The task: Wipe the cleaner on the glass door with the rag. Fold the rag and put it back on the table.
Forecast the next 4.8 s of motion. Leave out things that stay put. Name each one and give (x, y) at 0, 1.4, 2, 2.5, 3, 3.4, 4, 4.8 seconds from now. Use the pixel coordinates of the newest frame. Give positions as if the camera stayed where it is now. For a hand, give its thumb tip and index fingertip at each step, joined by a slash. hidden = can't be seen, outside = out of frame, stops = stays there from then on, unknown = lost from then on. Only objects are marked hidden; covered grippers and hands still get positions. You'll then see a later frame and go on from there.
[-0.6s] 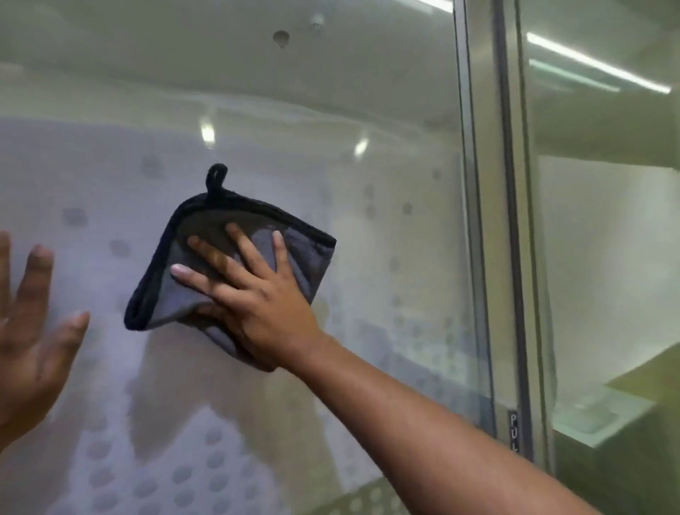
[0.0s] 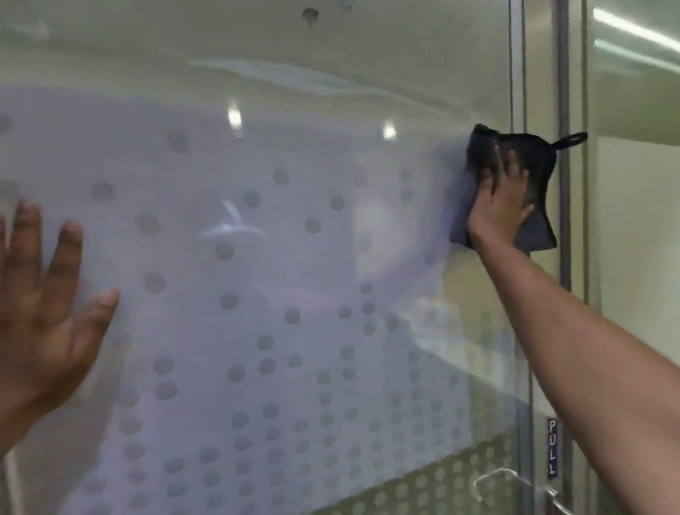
gray rag with black trim: (508, 191) (125, 471) outside outside outside outside outside outside
left hand: (113, 300)/(73, 239) (90, 272)/(64, 203) (90, 274)/(60, 201) outside outside outside outside outside
right hand: (486, 174)/(498, 153) (66, 488)/(96, 415) outside unknown

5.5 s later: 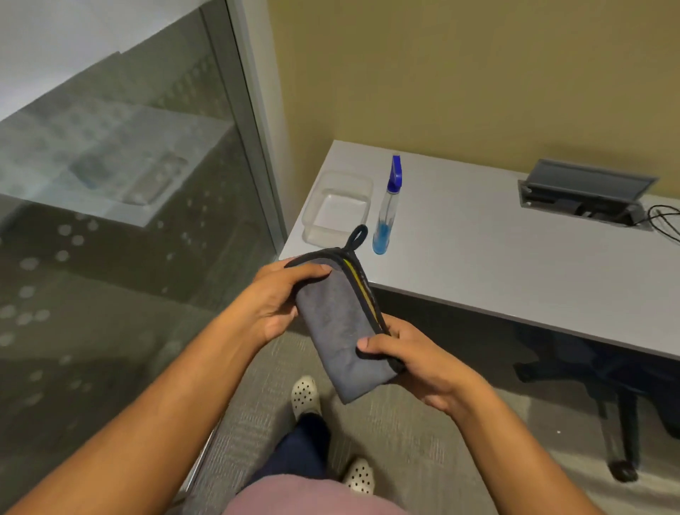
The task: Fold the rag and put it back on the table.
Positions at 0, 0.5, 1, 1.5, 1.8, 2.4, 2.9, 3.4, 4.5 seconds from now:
gray rag with black trim: (343, 322) (338, 226) (327, 150) (332, 167) (342, 182) stops
spray bottle with blue nozzle: (388, 208) (388, 208) (388, 208) (388, 208) (388, 208) (388, 208) (390, 206) (406, 169) (340, 204)
left hand: (329, 276)/(328, 267) (312, 188)/(322, 196) (296, 129)/(304, 131) (313, 150)/(308, 157) (327, 165)/(321, 169) (338, 165)/(327, 173) (310, 205)/(304, 206) (310, 209)/(305, 212) (308, 209)/(307, 219)
right hand: (358, 344)/(348, 333) (370, 220)/(363, 231) (352, 144)/(354, 144) (358, 171)/(353, 170) (365, 184)/(359, 183) (393, 194)/(383, 186) (373, 217)/(385, 201) (402, 191)/(396, 169) (347, 210)/(342, 202)

